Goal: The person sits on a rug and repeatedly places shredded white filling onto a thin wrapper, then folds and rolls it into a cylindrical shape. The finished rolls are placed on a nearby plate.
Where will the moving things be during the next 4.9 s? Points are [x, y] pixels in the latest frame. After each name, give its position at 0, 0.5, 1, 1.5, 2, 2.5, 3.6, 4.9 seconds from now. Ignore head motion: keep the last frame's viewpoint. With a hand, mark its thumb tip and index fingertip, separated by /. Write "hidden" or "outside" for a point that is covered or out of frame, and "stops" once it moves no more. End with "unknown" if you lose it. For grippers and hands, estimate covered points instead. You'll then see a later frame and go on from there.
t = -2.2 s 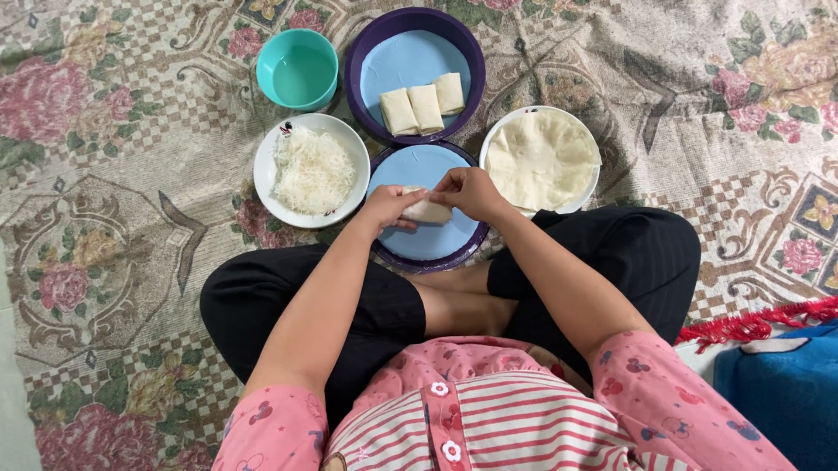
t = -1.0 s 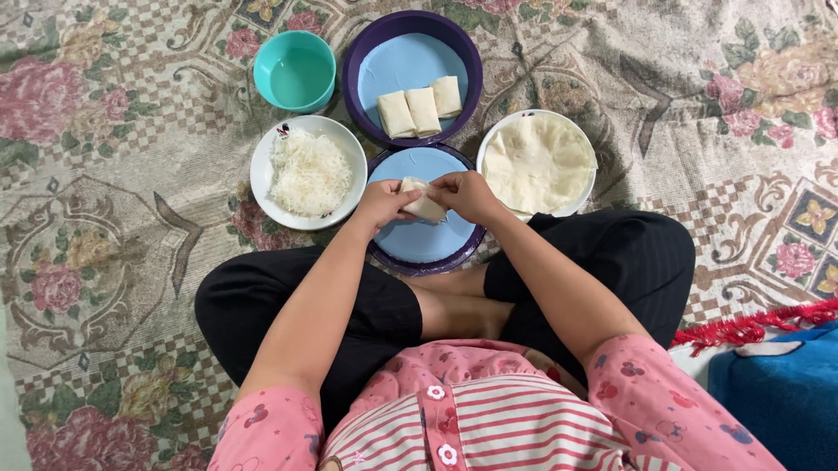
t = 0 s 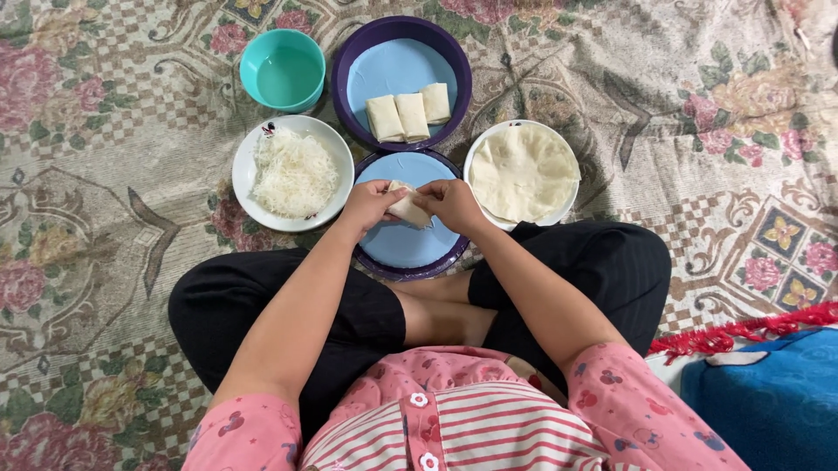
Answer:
folded white spring roll: [409, 205] [409, 199] [406, 194] [402, 185] [397, 189] [396, 188] [407, 187] [429, 108]
left hand: [406, 190]/[400, 187] [408, 185]/[398, 184] [399, 189]/[390, 187] [396, 180]/[387, 181] [397, 180]/[365, 186] [397, 182]/[365, 181] [411, 176]/[397, 177] [430, 121]/[415, 106]
right hand: [415, 199]/[412, 194] [415, 196]/[416, 189] [420, 197]/[428, 180] [422, 193]/[427, 189] [410, 206]/[417, 198] [412, 200]/[429, 194] [423, 190]/[428, 186] [439, 109]/[446, 103]

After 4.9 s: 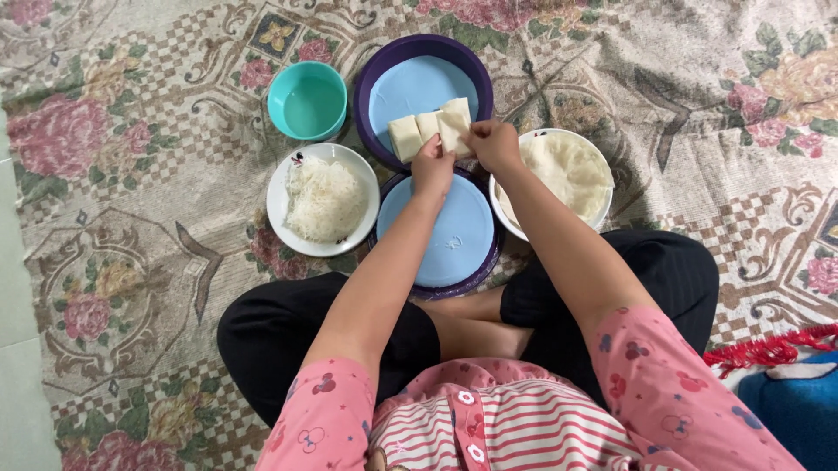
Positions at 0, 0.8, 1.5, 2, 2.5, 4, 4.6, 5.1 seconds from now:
thin round wrapper: [559, 179] [559, 179] [553, 202] [554, 202] [555, 199] [429, 245] stops
left hand: [455, 148]/[438, 132] [451, 159]/[452, 147] [522, 254]/[519, 235] [522, 241]/[511, 240] [506, 230]/[513, 219] [431, 285]/[412, 230] [430, 264]/[417, 228] [326, 204]/[322, 187]
right hand: [463, 132]/[471, 124] [472, 132]/[471, 131] [537, 257]/[542, 234] [540, 247]/[544, 242] [545, 237]/[544, 243] [429, 283]/[443, 232] [423, 270]/[430, 230] [345, 201]/[338, 193]

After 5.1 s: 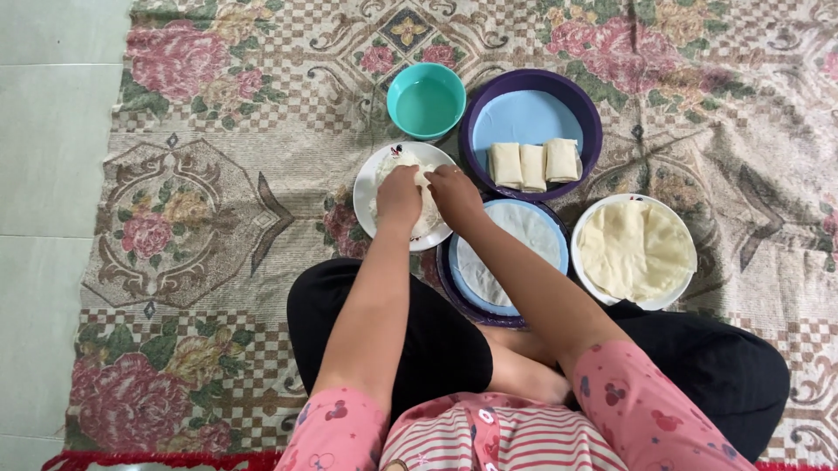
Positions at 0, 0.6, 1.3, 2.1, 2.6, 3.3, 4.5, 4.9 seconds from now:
pinch of shredded white filling: hidden hidden hidden [415, 188] [450, 166] [526, 253] [500, 275] [501, 276]
left hand: [416, 183]/[415, 166] [416, 194]/[416, 194] [412, 187]/[418, 197] [414, 190]/[415, 189] [457, 177]/[452, 169] [535, 263]/[530, 255] [497, 289]/[501, 272] [489, 276]/[491, 272]
right hand: [431, 186]/[426, 177] [430, 192]/[437, 194] [426, 193]/[430, 192] [421, 190]/[425, 188] [461, 173]/[457, 165] [537, 260]/[536, 255] [516, 286]/[510, 275] [519, 289]/[515, 271]

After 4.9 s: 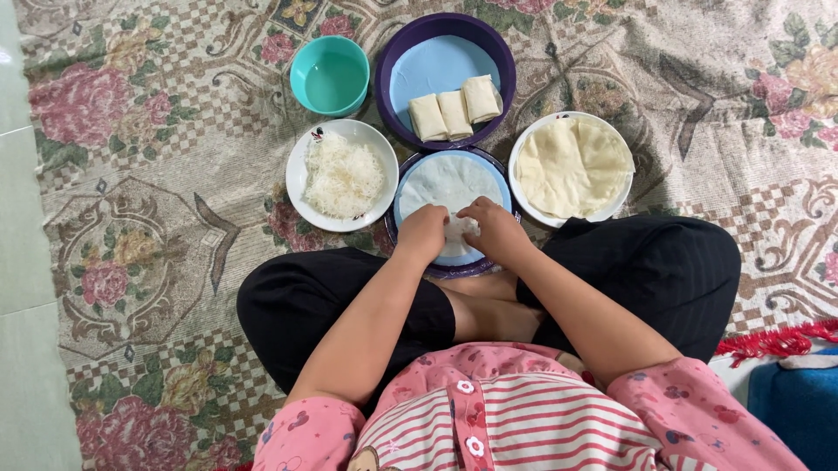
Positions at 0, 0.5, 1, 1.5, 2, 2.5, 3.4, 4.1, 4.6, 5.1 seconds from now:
pinch of shredded white filling: [456, 229] [456, 231] [454, 229] [453, 228] [449, 234] [456, 247] stops
left hand: [438, 231]/[440, 227] [444, 235]/[446, 228] [441, 231]/[442, 226] [446, 233]/[444, 232] [433, 223]/[435, 222] [364, 136]/[363, 128] [323, 118]/[332, 126] [423, 210]/[418, 175] [439, 235]/[421, 199] [435, 273]/[416, 235]
right hand: [468, 236]/[461, 219] [462, 243]/[457, 225] [467, 235]/[463, 228] [461, 237]/[457, 227] [447, 220]/[447, 215] [381, 137]/[387, 137] [349, 114]/[350, 112] [448, 207]/[431, 172] [460, 226]/[467, 184] [483, 281]/[493, 225]

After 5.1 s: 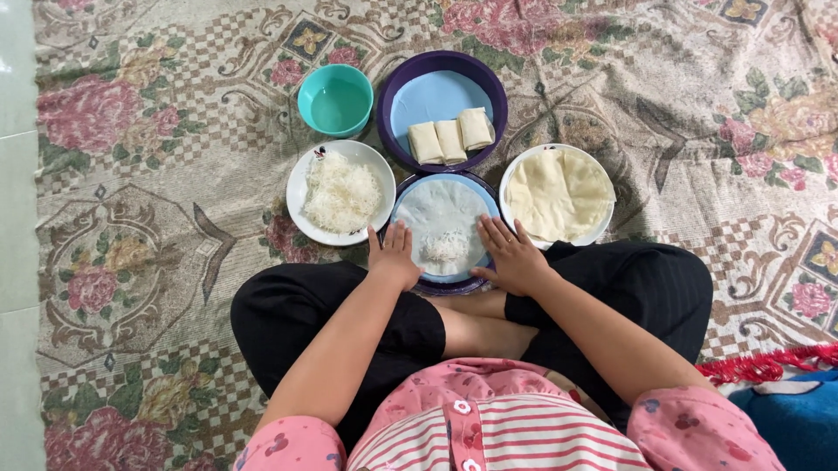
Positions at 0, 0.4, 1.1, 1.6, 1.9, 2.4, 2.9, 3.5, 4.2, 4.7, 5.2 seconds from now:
left hand: [424, 267]/[408, 232] [428, 279]/[415, 238] [432, 222]/[441, 210] [432, 233]/[434, 204] [430, 230]/[422, 204] [406, 264]/[408, 238] [416, 246]/[421, 216] [438, 234]/[443, 210] [429, 251]/[442, 228] [416, 246]/[420, 220] [428, 237]/[424, 205]
right hand: [468, 275]/[478, 225] [467, 292]/[478, 237] [467, 234]/[463, 212] [441, 227]/[440, 194] [450, 235]/[461, 199] [469, 271]/[483, 231] [470, 249]/[479, 216] [467, 233]/[473, 207] [482, 258]/[481, 229] [476, 238]/[471, 214] [462, 229]/[456, 201]

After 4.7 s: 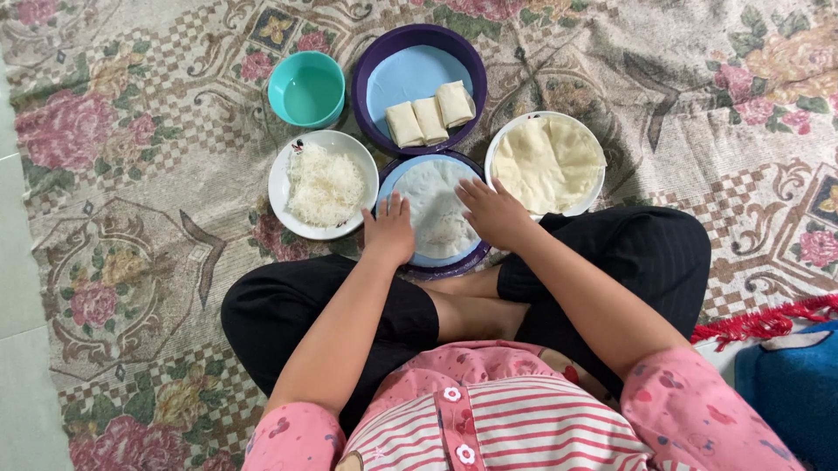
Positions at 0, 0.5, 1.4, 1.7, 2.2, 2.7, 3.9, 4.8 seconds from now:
left hand: [403, 230]/[405, 203] [415, 220]/[408, 187] [410, 231]/[408, 203] [417, 242]/[425, 229] [425, 232]/[430, 233] [423, 242]/[429, 205] [424, 237]/[426, 214] [415, 237]/[421, 219]
right hand: [464, 216]/[457, 191] [449, 209]/[440, 180] [448, 214]/[444, 191] [451, 250]/[448, 217] [450, 239]/[449, 233] [449, 239]/[444, 227] [446, 235]/[441, 214] [440, 237]/[436, 216]

